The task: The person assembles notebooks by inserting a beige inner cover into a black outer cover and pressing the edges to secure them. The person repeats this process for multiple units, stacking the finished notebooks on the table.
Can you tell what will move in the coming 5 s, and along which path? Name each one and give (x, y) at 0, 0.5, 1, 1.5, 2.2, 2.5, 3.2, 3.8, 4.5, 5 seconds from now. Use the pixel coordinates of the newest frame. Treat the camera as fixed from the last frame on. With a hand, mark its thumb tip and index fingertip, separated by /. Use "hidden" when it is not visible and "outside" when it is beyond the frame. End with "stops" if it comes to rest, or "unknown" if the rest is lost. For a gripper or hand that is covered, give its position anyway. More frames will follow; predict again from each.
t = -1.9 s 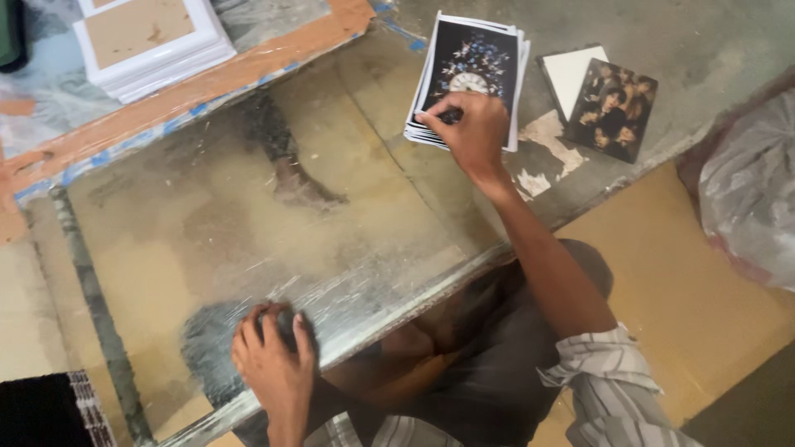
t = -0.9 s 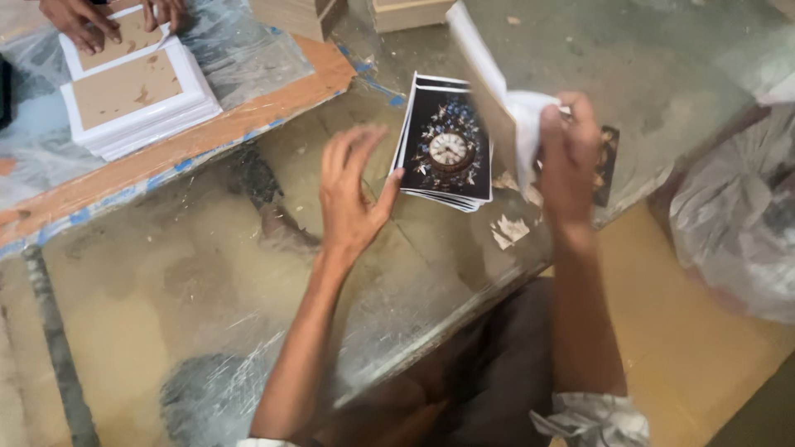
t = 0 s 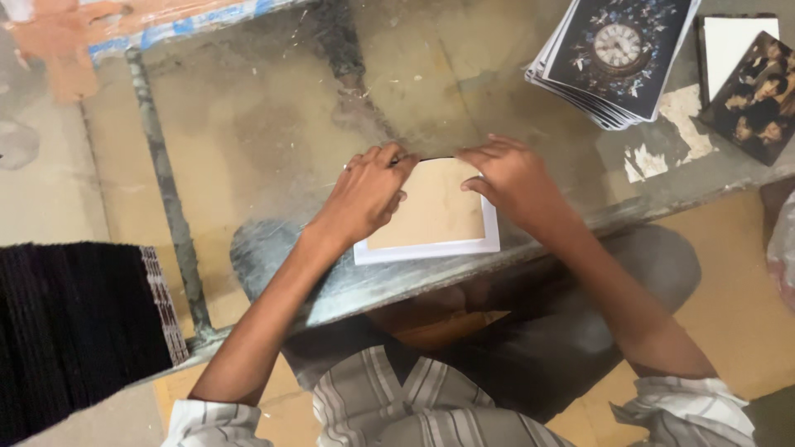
black clock-print cover with beige board: (429, 209) (408, 215) (418, 182) (408, 190) (430, 256) (426, 254) (416, 213) (463, 192) (401, 208) (418, 218)
left hand: (395, 198)/(413, 160) (340, 211)/(348, 185) (421, 190)/(406, 134) (383, 163)/(373, 170) (405, 253)/(433, 214) (390, 246)/(408, 227) (383, 215)/(403, 184) (361, 200)/(358, 167) (384, 233)/(336, 184) (405, 193)/(389, 213)
right hand: (464, 188)/(458, 159) (428, 222)/(450, 160) (438, 212)/(496, 143) (407, 213)/(498, 138) (480, 239)/(484, 221) (474, 241)/(472, 217) (455, 200)/(442, 181) (454, 208)/(494, 152) (409, 236)/(430, 169) (428, 227)/(525, 162)

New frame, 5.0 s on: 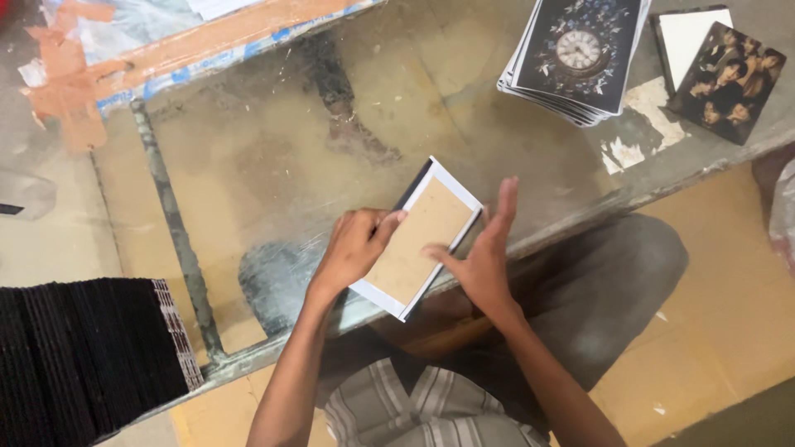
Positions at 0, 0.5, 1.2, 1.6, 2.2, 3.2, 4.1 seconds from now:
black clock-print cover with beige board: (415, 241) (421, 248) (428, 248) (435, 262) (437, 259) (424, 268) (419, 270)
left hand: (401, 218)/(388, 238) (387, 195)/(407, 207) (381, 196)/(391, 208) (396, 208)/(401, 196) (401, 210)/(409, 203) (388, 245)/(402, 217) (447, 136)/(441, 102)
right hand: (425, 249)/(509, 183) (461, 199)/(449, 194) (464, 181)/(453, 192) (456, 200)/(457, 198) (456, 198)/(458, 195) (434, 264)/(424, 204) (427, 260)/(468, 184)

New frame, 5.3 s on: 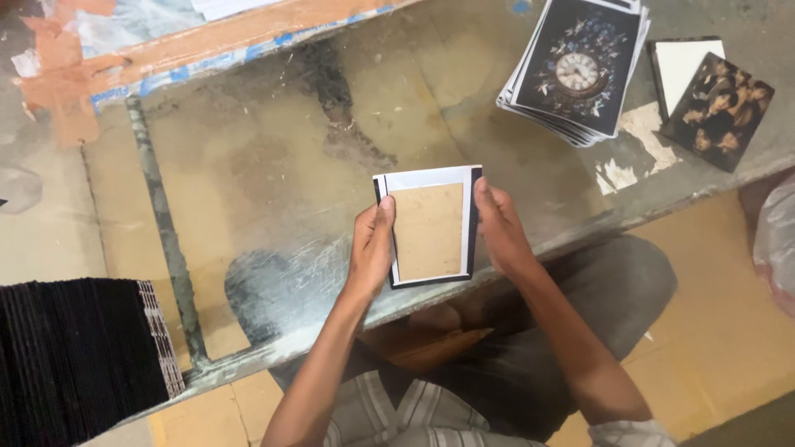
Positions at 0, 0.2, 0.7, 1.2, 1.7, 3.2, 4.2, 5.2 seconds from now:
black clock-print cover with beige board: (429, 228) (434, 236) (431, 258) (424, 274) (418, 289) (419, 296) (184, 345) (264, 311)
black clock-print cover with beige board: (578, 66) (578, 66) (578, 66) (578, 66) (578, 66) (578, 66) hidden (652, 71)
stack of clock-print cover sheets: (574, 72) (574, 72) (574, 72) (574, 72) (574, 72) (574, 72) (574, 72) (624, 78)
left hand: (386, 203)/(418, 211) (383, 203)/(413, 210) (391, 202)/(404, 223) (390, 222)/(389, 226) (403, 275)/(402, 237) (429, 185)/(419, 172) (310, 337)/(264, 306) (594, 126)/(586, 56)
right hand: (479, 185)/(452, 198) (480, 184)/(455, 184) (462, 204)/(455, 211) (451, 231)/(449, 222) (436, 281)/(440, 228) (426, 315)/(452, 235) (475, 254)/(476, 237) (625, 112)/(599, 115)

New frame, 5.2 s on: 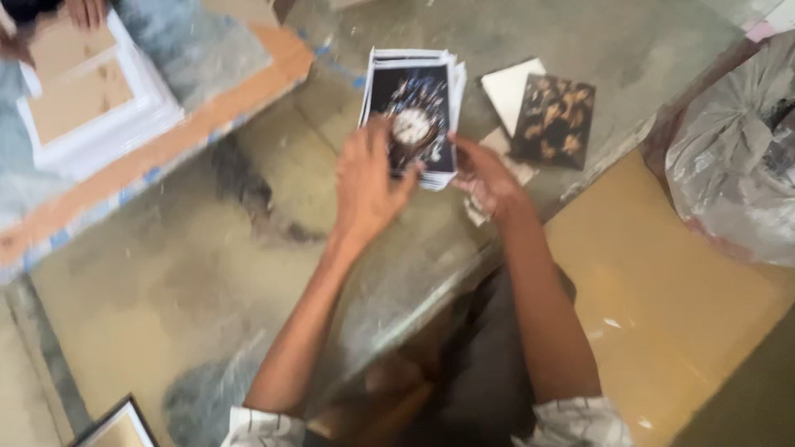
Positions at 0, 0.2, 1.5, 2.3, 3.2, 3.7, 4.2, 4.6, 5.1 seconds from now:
black clock-print cover with beige board: (407, 119) (408, 110) (222, 227) (291, 398) (305, 355) (307, 357) (329, 364) (325, 347) (315, 327)
stack of clock-print cover sheets: (412, 122) (403, 120) (258, 207) stops
left hand: (416, 164)/(378, 112) (450, 189)/(414, 118) (248, 245)/(257, 227) (299, 366)/(313, 354) (312, 345)/(314, 313) (296, 319)/(274, 309) (249, 367)/(261, 312) (309, 346)/(326, 306) (294, 344)/(294, 314)
right hand: (457, 134)/(447, 139) (471, 129)/(440, 144) (370, 218)/(359, 193) (380, 361)/(366, 335) (347, 327)/(323, 300) (338, 367)/(335, 269) (378, 337)/(378, 331) (372, 299)/(359, 283) (358, 337)/(351, 278)

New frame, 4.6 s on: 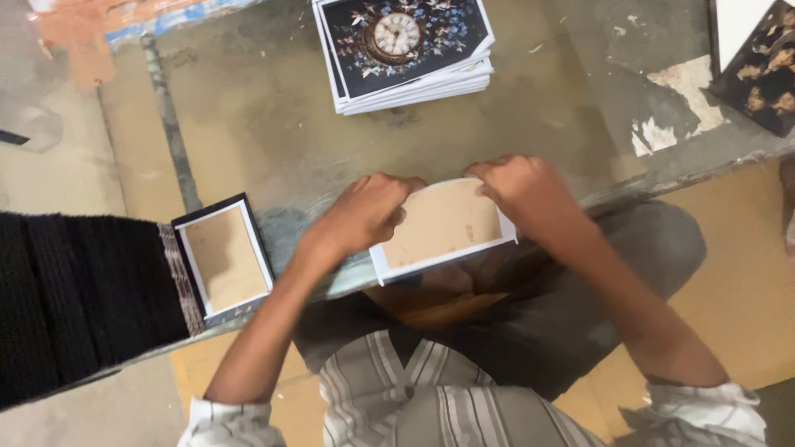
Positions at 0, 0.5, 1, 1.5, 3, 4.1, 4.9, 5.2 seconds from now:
black clock-print cover with beige board: (443, 227) (434, 209) (439, 218) (441, 241) (428, 255) (418, 245) (463, 172) (446, 202)
left hand: (395, 222)/(424, 189) (376, 215)/(387, 185) (417, 190)/(389, 196) (414, 189)/(429, 209) (416, 227)/(422, 190) (492, 151)/(518, 126) (432, 213)/(439, 175) (395, 147)/(425, 166)
right hand: (478, 200)/(470, 179) (444, 232)/(460, 171) (448, 247)/(513, 162) (486, 189)/(468, 195) (452, 218)/(457, 185) (435, 228)/(507, 157) (490, 163)/(493, 139) (506, 142)/(479, 158)

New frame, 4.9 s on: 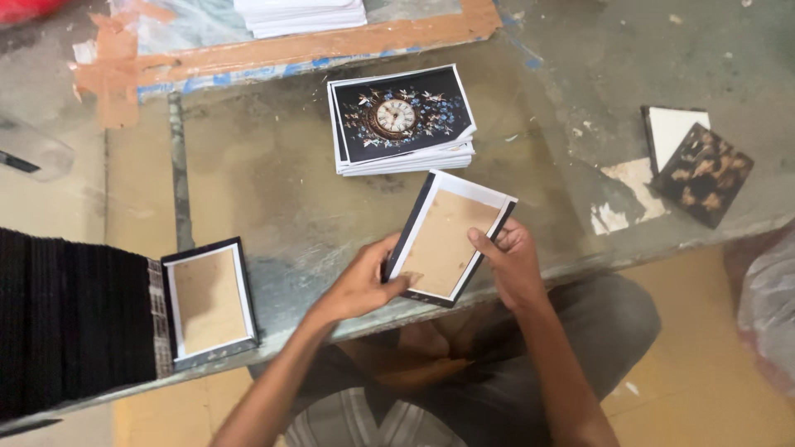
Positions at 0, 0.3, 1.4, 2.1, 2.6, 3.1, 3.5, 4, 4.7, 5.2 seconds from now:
black clock-print cover with beige board: (448, 238) (432, 264) (424, 290) (424, 299) (418, 304) (421, 296) (406, 305) (355, 292) (213, 309) (213, 309)
left hand: (420, 273)/(428, 240) (391, 213)/(415, 230) (384, 250)/(397, 240) (402, 283)/(413, 266) (436, 214)/(435, 193) (467, 219)/(481, 199) (418, 267)/(395, 274) (312, 327)/(319, 303) (314, 253)/(314, 238) (468, 131)/(457, 120)
right hand: (472, 233)/(474, 211) (486, 215)/(462, 227) (451, 250)/(448, 238) (429, 300)/(434, 248) (426, 295)/(439, 263) (422, 285)/(482, 229) (410, 329)/(443, 255) (453, 284)/(482, 245) (446, 285)/(470, 249) (457, 261)/(487, 220)

